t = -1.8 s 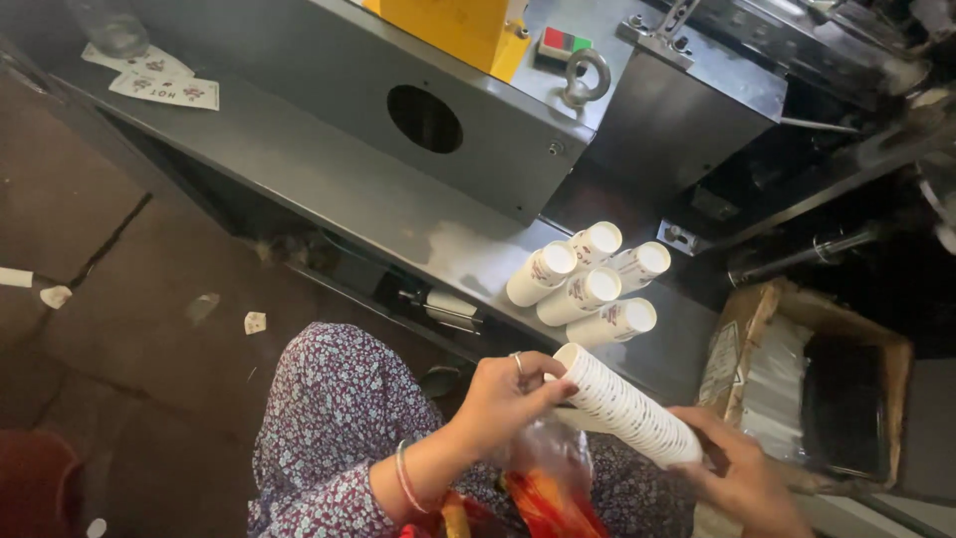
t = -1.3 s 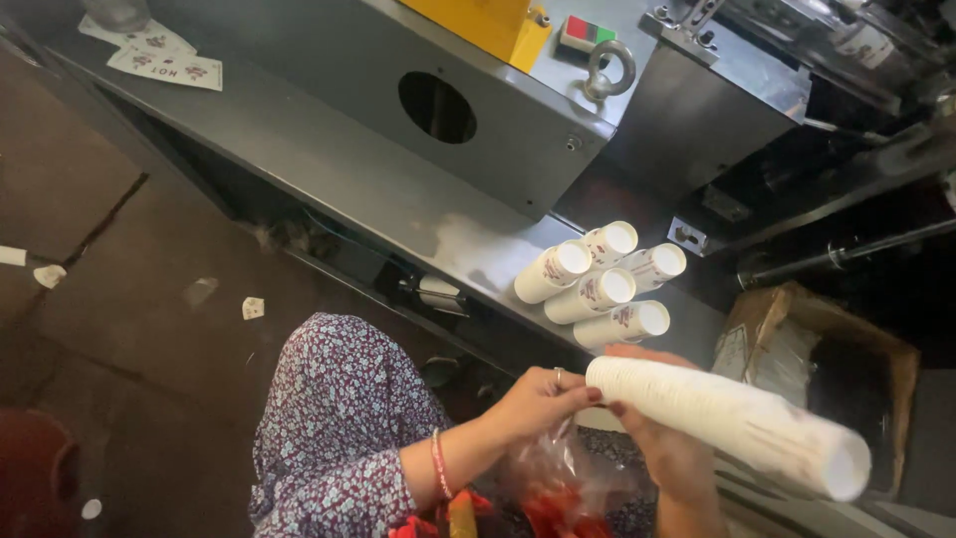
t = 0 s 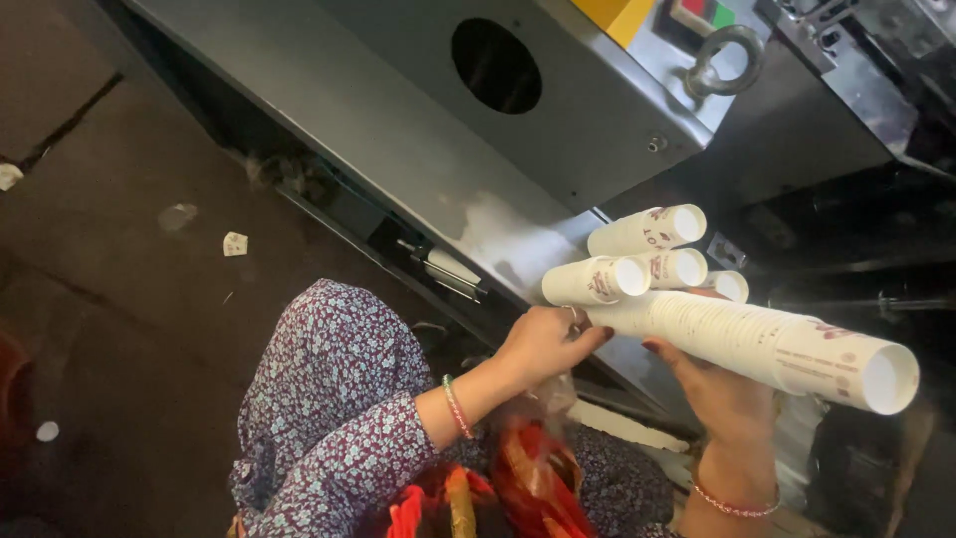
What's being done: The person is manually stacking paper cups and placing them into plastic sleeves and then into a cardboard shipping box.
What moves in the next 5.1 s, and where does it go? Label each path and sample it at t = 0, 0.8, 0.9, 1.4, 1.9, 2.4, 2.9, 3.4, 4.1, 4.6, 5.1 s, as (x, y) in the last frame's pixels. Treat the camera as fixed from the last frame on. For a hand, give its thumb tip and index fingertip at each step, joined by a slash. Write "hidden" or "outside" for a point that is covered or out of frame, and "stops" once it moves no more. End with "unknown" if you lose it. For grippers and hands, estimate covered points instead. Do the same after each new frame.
tall stack of white paper cups: (747, 342) (822, 383) (775, 386) (677, 349) (683, 349) (670, 316) stops
short stack of white paper cups: hidden hidden hidden hidden hidden (725, 323) (742, 308) stops
clear plastic sleeve: (550, 400) (565, 407) (561, 408) (562, 435) (576, 447) (593, 439) (637, 430) (627, 453) (604, 427) (590, 460) (614, 448)
left hand: (607, 335)/(589, 334) (611, 325)/(598, 347) (611, 322)/(597, 343) (623, 350)/(603, 351) (641, 360)/(628, 368) (632, 359)/(617, 372) (591, 302)/(588, 319) (639, 403)/(643, 393) (632, 380)/(635, 382) (642, 421)/(598, 421) (631, 411)/(608, 406)
right hand: (646, 339)/(676, 301) (713, 357)/(736, 308) (674, 378)/(686, 344) (629, 367)/(643, 339) (668, 369)/(697, 324) (693, 344)/(733, 334) (675, 422)/(654, 417) (662, 441)/(645, 445) (677, 398)/(653, 398) (657, 428)/(657, 432) (632, 393)/(636, 392)

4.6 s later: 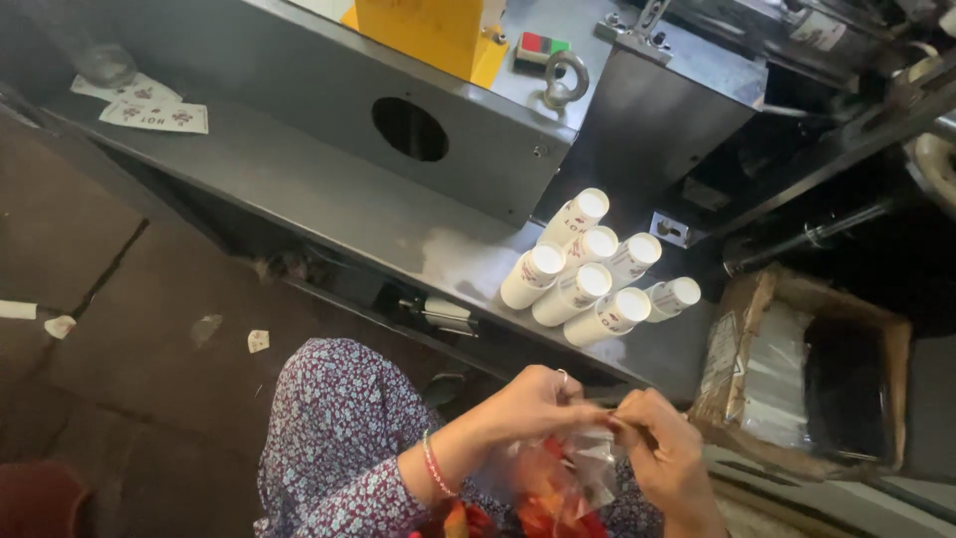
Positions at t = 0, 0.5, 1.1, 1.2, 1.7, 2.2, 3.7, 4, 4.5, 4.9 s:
tall stack of white paper cups: (606, 317) (606, 317) (606, 317) (606, 317) (590, 415) (619, 514) hidden hidden hidden hidden
clear plastic sleeve: (565, 466) (585, 449) (663, 379) (651, 400) (595, 427) (629, 492) hidden hidden hidden hidden
clear plastic sleeve: hidden hidden hidden hidden hidden hidden (489, 509) (543, 479) (593, 487) (593, 457)
left hand: (602, 417)/(566, 428) (590, 410)/(569, 411) (613, 355)/(620, 348) (608, 321)/(607, 319) (563, 357)/(567, 352) (631, 494)/(639, 446) (487, 396)/(493, 413) (455, 353)/(448, 391) (543, 408)/(556, 415) (559, 397)/(560, 400)
right hand: (617, 420)/(616, 424) (592, 395)/(594, 393) (666, 308)/(665, 307) (644, 287)/(644, 282) (601, 341)/(602, 335) (686, 397)/(693, 394) (534, 527)/(520, 506) (611, 520)/(613, 534) (639, 506)/(617, 503) (631, 487)/(620, 482)

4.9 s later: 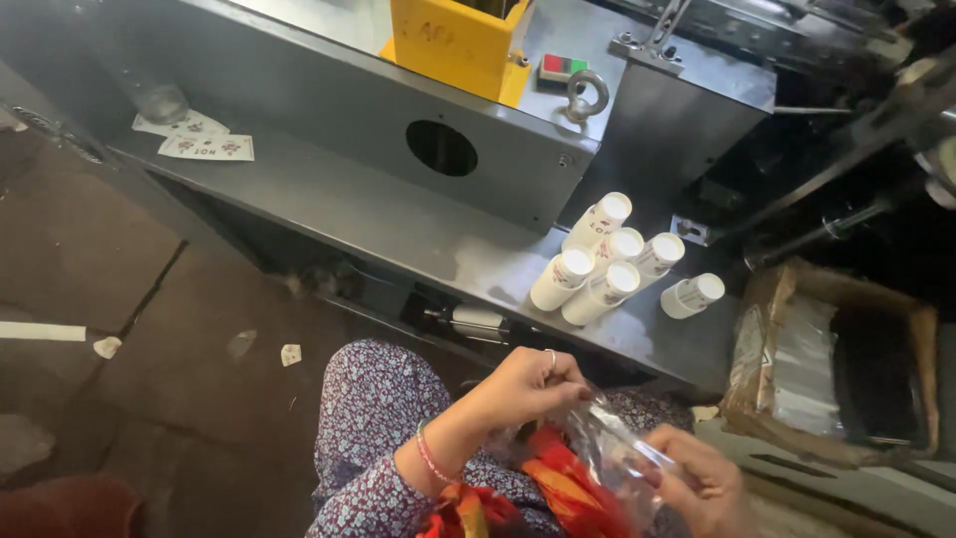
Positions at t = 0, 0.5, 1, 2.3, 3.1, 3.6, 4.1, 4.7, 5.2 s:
stack of white printed paper cups: (656, 260) (656, 260) (656, 260) (656, 260) (656, 260) (656, 260) (618, 353) (668, 468) (637, 482)
clear plastic sleeve: (615, 448) (718, 366) (715, 383) (567, 467) (603, 442) (647, 412) (615, 360) (671, 445) (649, 468)
left hand: (582, 391)/(582, 396) (583, 375)/(589, 373) (600, 382)/(610, 386) (583, 416)/(575, 422) (604, 409)/(594, 417) (620, 362)/(622, 374) (579, 356)/(581, 358) (660, 444)/(680, 432) (643, 434)/(645, 436)
right hand: (653, 477)/(643, 473) (716, 397)/(690, 387) (714, 419)/(667, 399) (661, 377)/(658, 360) (629, 410)/(628, 412) (658, 348)/(657, 347) (622, 343)/(632, 321) (716, 373)/(721, 367) (666, 483)/(664, 463)

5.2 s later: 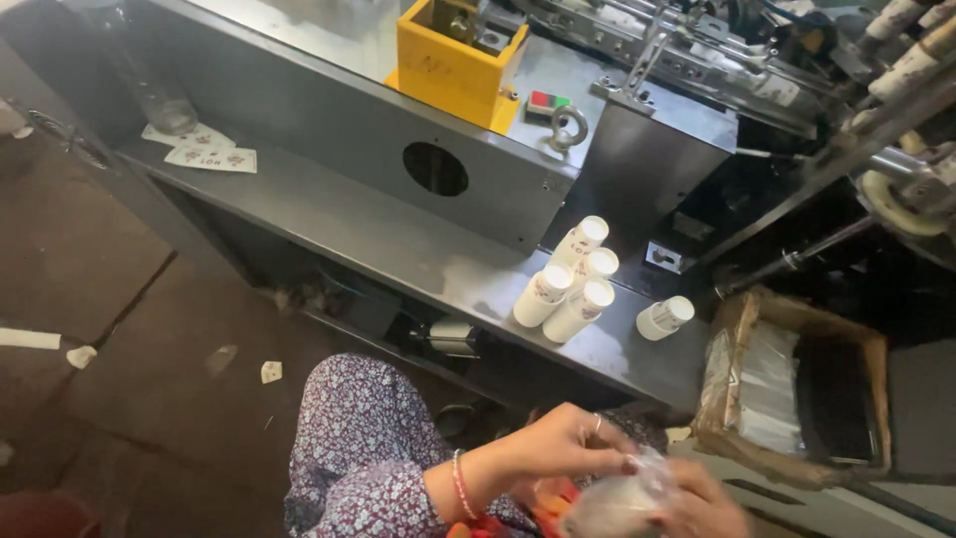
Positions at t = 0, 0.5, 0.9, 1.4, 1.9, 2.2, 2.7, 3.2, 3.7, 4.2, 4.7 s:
stack of white printed paper cups: (596, 267) (596, 267) (596, 267) (596, 267) (596, 267) (598, 284) (607, 353) (607, 353) (607, 353) (607, 353) (620, 353)
stack of white printed paper cups: (578, 311) (578, 311) (574, 337) (581, 321) (579, 328) stops
clear plastic sleeve: hidden hidden hidden hidden hidden hidden (515, 463) (551, 454) (591, 474) (610, 448) (645, 366)
left hand: (619, 460)/(621, 463) (537, 337)/(524, 309) (535, 349)/(539, 309) (536, 347)/(542, 307) (521, 362)/(511, 350) (520, 385)/(517, 376) (567, 419)/(567, 413) (562, 359)/(565, 359) (580, 430)/(580, 438) (605, 510)/(612, 502) (574, 359)/(579, 358)
right hand: (642, 513)/(640, 493) (701, 459)/(700, 439) (589, 345)/(597, 325) (579, 326)/(605, 324) (618, 303)/(628, 289) (613, 302)/(624, 283) (653, 384)/(659, 366) (577, 454)/(575, 449) (636, 444)/(630, 448) (605, 394)/(612, 406) (634, 341)/(632, 335)

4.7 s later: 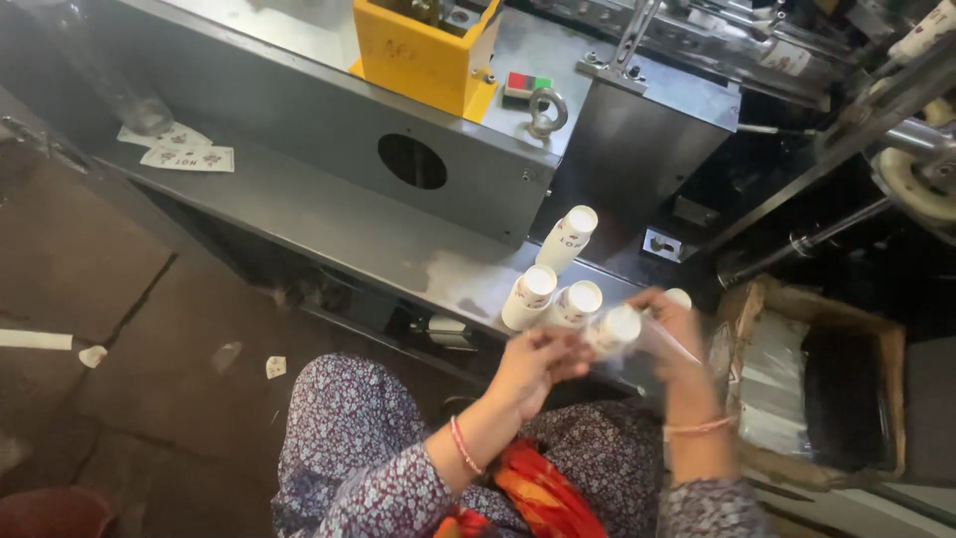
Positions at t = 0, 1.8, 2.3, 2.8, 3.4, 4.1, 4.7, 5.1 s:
stack of white printed paper cups: (572, 306) (586, 253) (576, 250) stops
tall stack of white paper cups: hidden outside hidden hidden (591, 385) (575, 314) (568, 301) (576, 295)
left hand: (565, 340)/(570, 339) (594, 319)/(591, 319) (595, 318)/(591, 315) (598, 317)/(592, 316) (526, 347)/(539, 364) (491, 314)/(493, 315) (542, 326)/(539, 346) (558, 321)/(559, 350)
right hand: (629, 318)/(626, 312) outside unknown

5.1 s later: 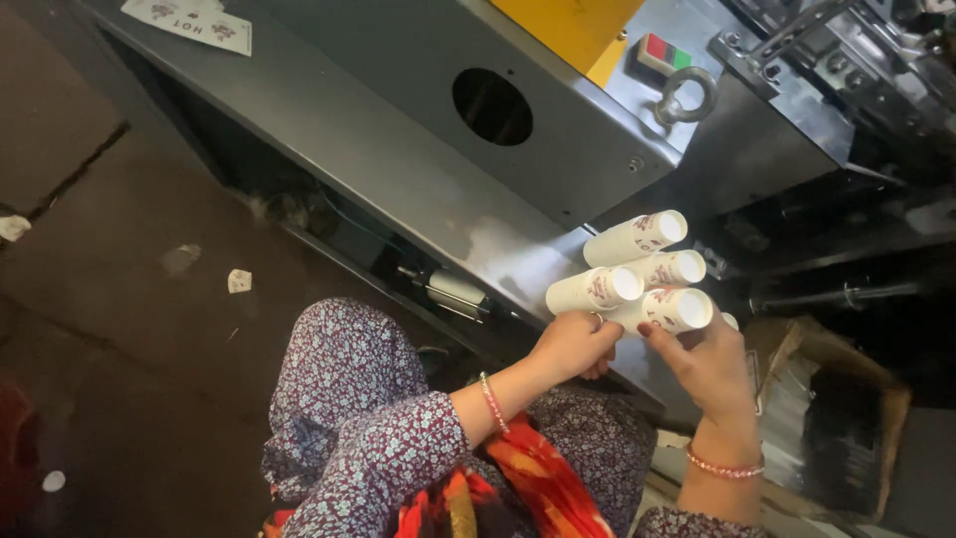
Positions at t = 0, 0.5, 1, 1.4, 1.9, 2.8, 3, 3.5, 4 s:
tall stack of white paper cups: (657, 311) (677, 306) (656, 308) (666, 302) (650, 299) stops
clear plastic sleeve: hidden hidden hidden hidden hidden (788, 385) (792, 383) (868, 410) (761, 410)
left hand: (617, 328)/(608, 356) (599, 343)/(593, 350) (594, 340)/(626, 323) (603, 334)/(622, 323) (598, 358)/(622, 344) (609, 386)/(628, 374) (611, 388)/(627, 380) (780, 408)/(776, 372) (700, 367)/(719, 371)
right hand: (647, 328)/(663, 298) (697, 323)/(712, 283) (649, 327)/(665, 287) (680, 321)/(705, 284) (704, 327)/(731, 318) (774, 366)/(771, 353) (816, 360)/(819, 356) (845, 410)/(834, 398) (737, 416)/(736, 401)

